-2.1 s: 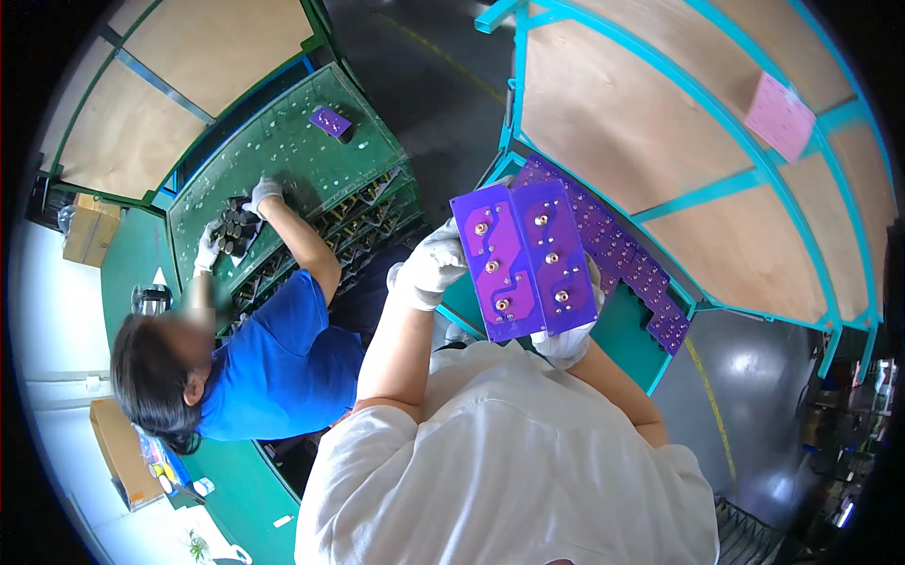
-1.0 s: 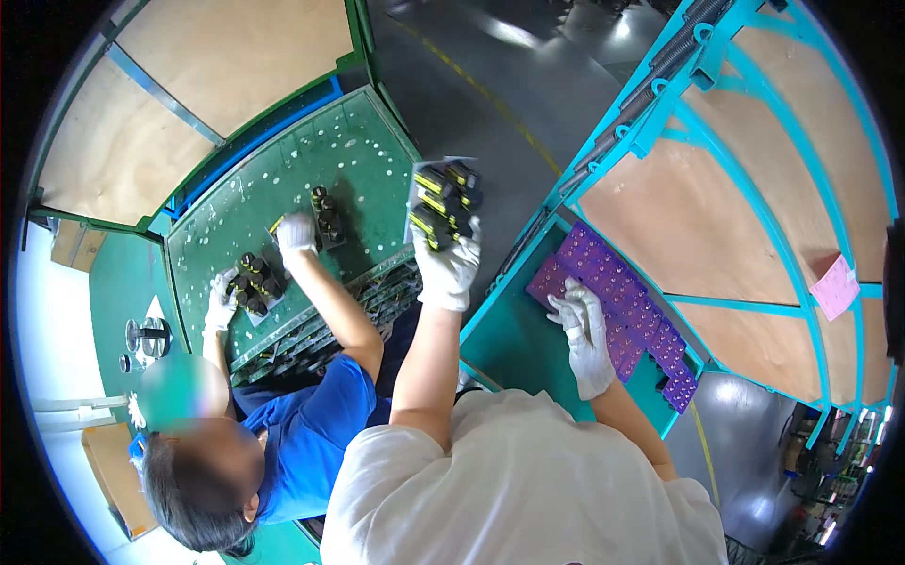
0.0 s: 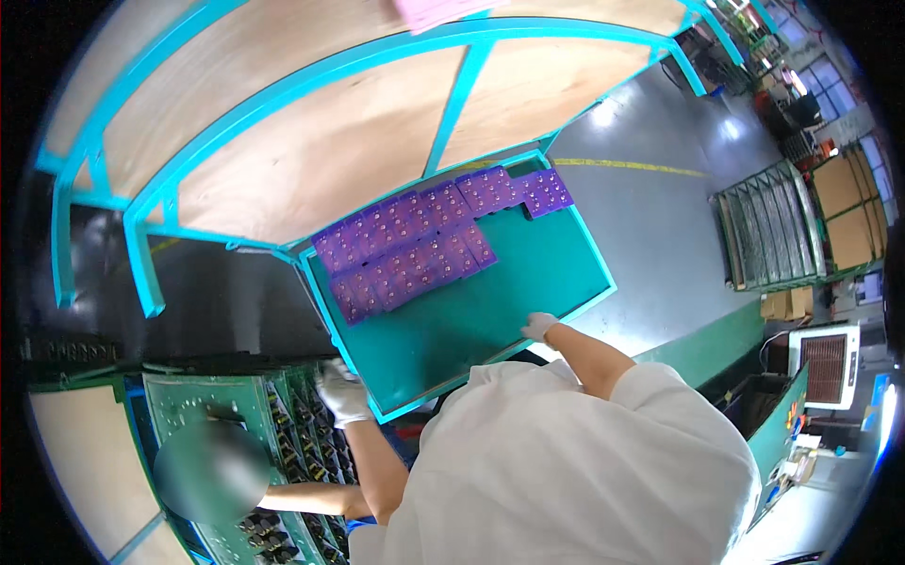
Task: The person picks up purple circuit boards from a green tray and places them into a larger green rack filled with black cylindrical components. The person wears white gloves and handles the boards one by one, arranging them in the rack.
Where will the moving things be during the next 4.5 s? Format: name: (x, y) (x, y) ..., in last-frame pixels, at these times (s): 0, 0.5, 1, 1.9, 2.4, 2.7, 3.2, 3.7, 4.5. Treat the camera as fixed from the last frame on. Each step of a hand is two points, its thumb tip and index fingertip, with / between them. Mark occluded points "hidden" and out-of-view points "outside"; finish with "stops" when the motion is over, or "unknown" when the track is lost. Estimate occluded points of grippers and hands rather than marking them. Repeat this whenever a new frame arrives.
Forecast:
bunch of three purple circuit boards: (542, 192) (542, 192) (543, 187) (605, 211) (610, 286) (532, 378) (532, 462) (546, 427) (552, 422)
left hand: (320, 373)/(329, 362) (471, 294)/(472, 298) (526, 221)/(502, 214) (591, 262)/(567, 227) (523, 303)/(536, 262) (405, 397)/(450, 341) (439, 519)/(411, 458) (470, 429)/(436, 410) (545, 408)/(472, 380)
right hand: (522, 330)/(529, 325) (564, 274)/(571, 264) (546, 215)/(558, 192) (589, 254)/(587, 237) (571, 303)/(569, 253) (516, 343)/(525, 303) (512, 384)/(524, 321) (580, 318)/(541, 305) (555, 192)/(508, 187)

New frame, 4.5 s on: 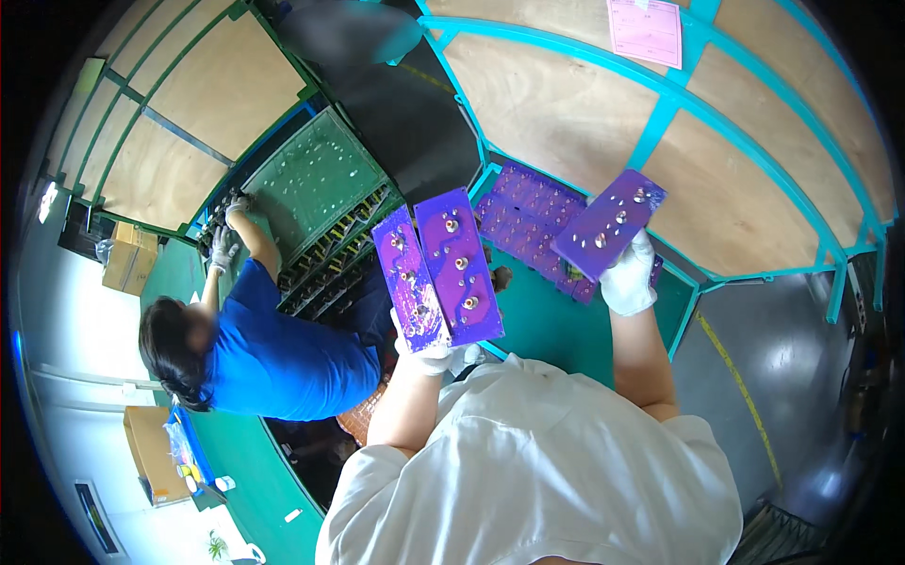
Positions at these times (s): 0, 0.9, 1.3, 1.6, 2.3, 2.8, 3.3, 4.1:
bunch of three purple circuit boards: (455, 268) (496, 295) (502, 303) (506, 308) (493, 306) (458, 282) (368, 181) (304, 187)
left hand: (469, 295)/(465, 242) (433, 320)/(456, 285) (446, 322)/(462, 277) (458, 335)/(466, 278) (438, 327)/(455, 285) (404, 305)/(413, 257) (350, 200)/(359, 181) (339, 175)/(346, 166)
right hand: (636, 222)/(613, 195) (548, 278)/(517, 273) (556, 286)/(525, 279) (556, 293)/(530, 285) (547, 283)/(515, 278) (519, 255)/(493, 249) (403, 162)/(406, 157) (294, 185)/(301, 172)

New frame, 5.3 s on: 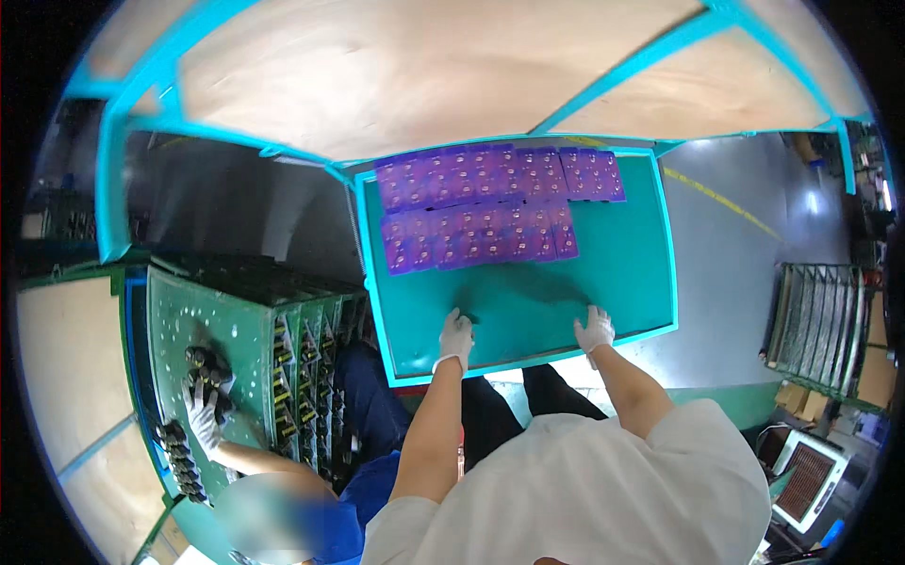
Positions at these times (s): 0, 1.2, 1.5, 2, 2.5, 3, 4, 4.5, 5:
bunch of four purple circuit boards: (527, 232) (556, 321) (578, 317) (635, 365) (637, 387) (626, 359) (453, 483) (363, 439) (276, 455)
left hand: (466, 320)/(456, 310) (541, 344)/(532, 332) (568, 357)/(551, 317) (537, 440)/(595, 380) (538, 508)/(597, 440) (529, 529)/(606, 461) (356, 553)/(358, 555) (314, 509)/(295, 489) (292, 478)/(268, 450)
right hand: (576, 323)/(591, 308) (563, 346)/(568, 332) (590, 335)/(588, 322) (685, 324)/(659, 300) (691, 336)/(669, 315) (682, 291)/(651, 258) (570, 388)/(548, 337) (476, 375)/(445, 343) (345, 466)/(314, 434)

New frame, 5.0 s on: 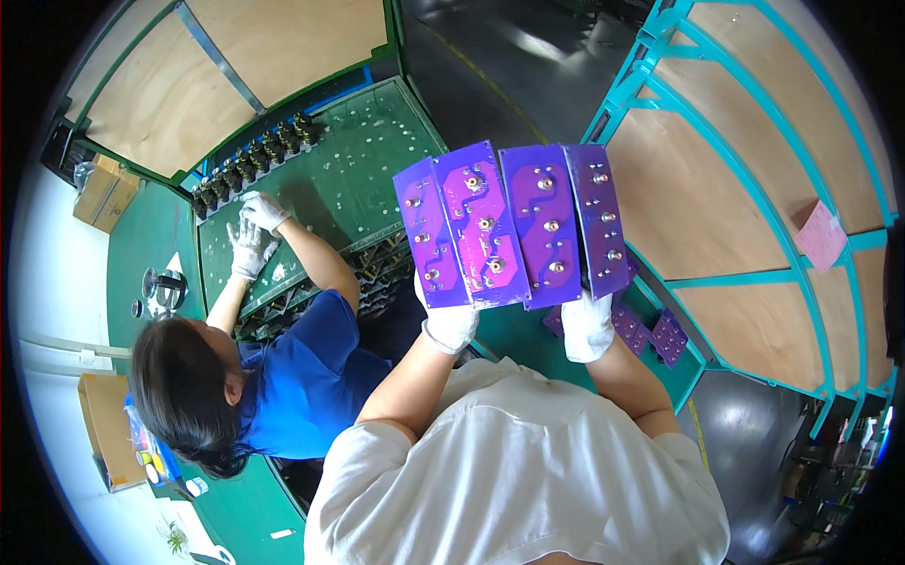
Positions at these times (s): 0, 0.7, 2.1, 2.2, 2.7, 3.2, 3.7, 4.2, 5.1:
bunch of four purple circuit boards: (512, 226) (459, 174) (389, 172) stops
bunch of five purple circuit boards: (608, 324) (608, 324) (608, 324) (608, 324) (608, 324) (610, 325) (616, 338) (699, 351) (719, 398)
left hand: (443, 256)/(445, 229) (419, 215)/(406, 195) (425, 231)/(445, 218) (456, 259)/(471, 260) (523, 342)/(518, 322) (556, 333)/(551, 307) (572, 349)/(574, 331) (654, 337)/(656, 321) (674, 402)/(695, 349)
right hand: (559, 268)/(564, 240) (514, 190)/(500, 160) (389, 236)/(383, 208) (476, 287)/(475, 267) (557, 396)/(565, 395) (605, 361)/(631, 357) (608, 380)/(609, 377) (675, 385)/(673, 369) (718, 400)/(715, 372)

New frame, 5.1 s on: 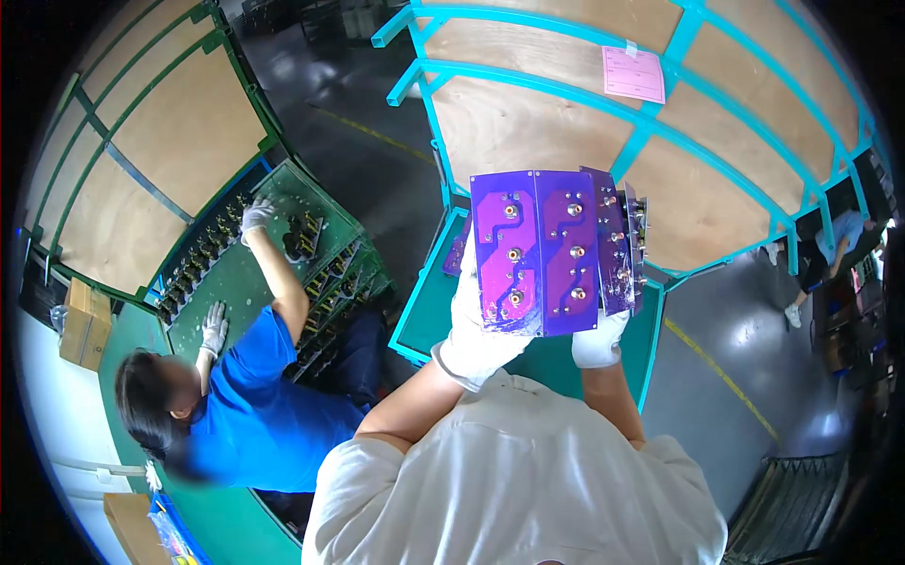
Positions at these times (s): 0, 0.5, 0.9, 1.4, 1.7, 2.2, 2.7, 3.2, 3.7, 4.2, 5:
bunch of five purple circuit boards: (559, 251) (558, 250) (556, 251) (547, 249) (521, 236) (477, 205) (442, 182) (400, 177) (377, 176) (356, 178) (326, 194)
left hand: (502, 275)/(501, 223) (473, 271)/(502, 237) (492, 281)/(491, 241) (467, 279)/(465, 244) (450, 284)/(439, 241) (419, 264)/(409, 228) (371, 236)/(385, 208) (341, 221)/(356, 200) (329, 225)/(338, 200) (321, 225)/(325, 206) (315, 241)/(319, 224)
right hand: (630, 283)/(607, 259) (634, 283)/(622, 257) (637, 290)/(626, 259) (636, 289)/(624, 256) (611, 282)/(589, 253) (567, 251)/(548, 221) (465, 246)/(494, 203) (420, 230)/(459, 193) (411, 213)/(421, 186) (406, 185)/(397, 169) (343, 199)/(348, 187)

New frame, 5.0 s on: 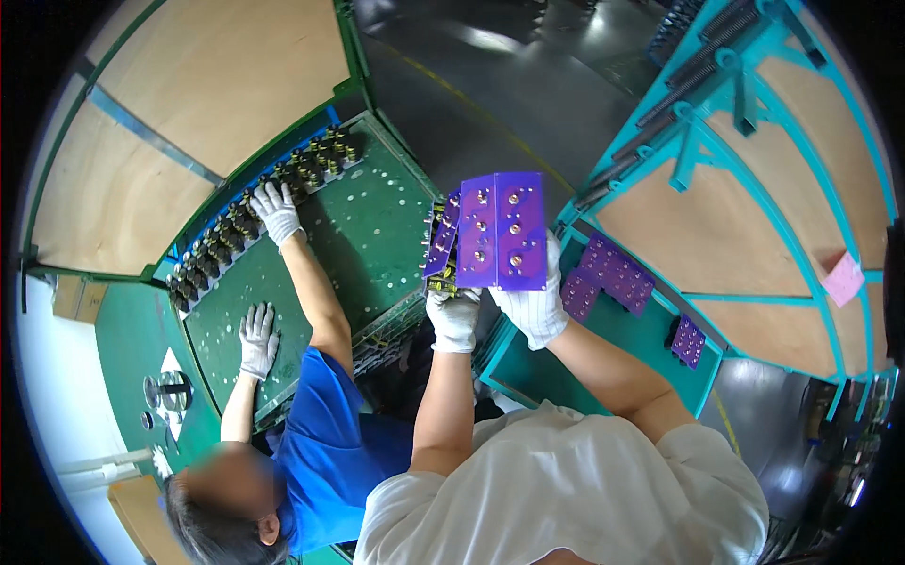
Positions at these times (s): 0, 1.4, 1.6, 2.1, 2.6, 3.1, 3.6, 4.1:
bunch of five purple circuit boards: (485, 233) (402, 241) (406, 243) (396, 247) (417, 248) stops
bunch of three purple circuit boards: (687, 342) (687, 342) (687, 342) (687, 342) (687, 342) (687, 342) (686, 340) (692, 402)
left hand: (443, 284)/(444, 253) (414, 261)/(429, 241) (421, 269)/(433, 250) (400, 263)/(416, 240) (483, 289)/(509, 283) (617, 359)/(608, 352) (659, 347)/(658, 330) (662, 412)/(660, 390)
right hand: (513, 250)/(512, 226) (423, 212)/(425, 177) (430, 211)/(423, 181) (405, 222)/(380, 204) (578, 367)/(583, 358) (644, 419)/(649, 418) (665, 357)/(680, 355) (660, 420)/(669, 412)

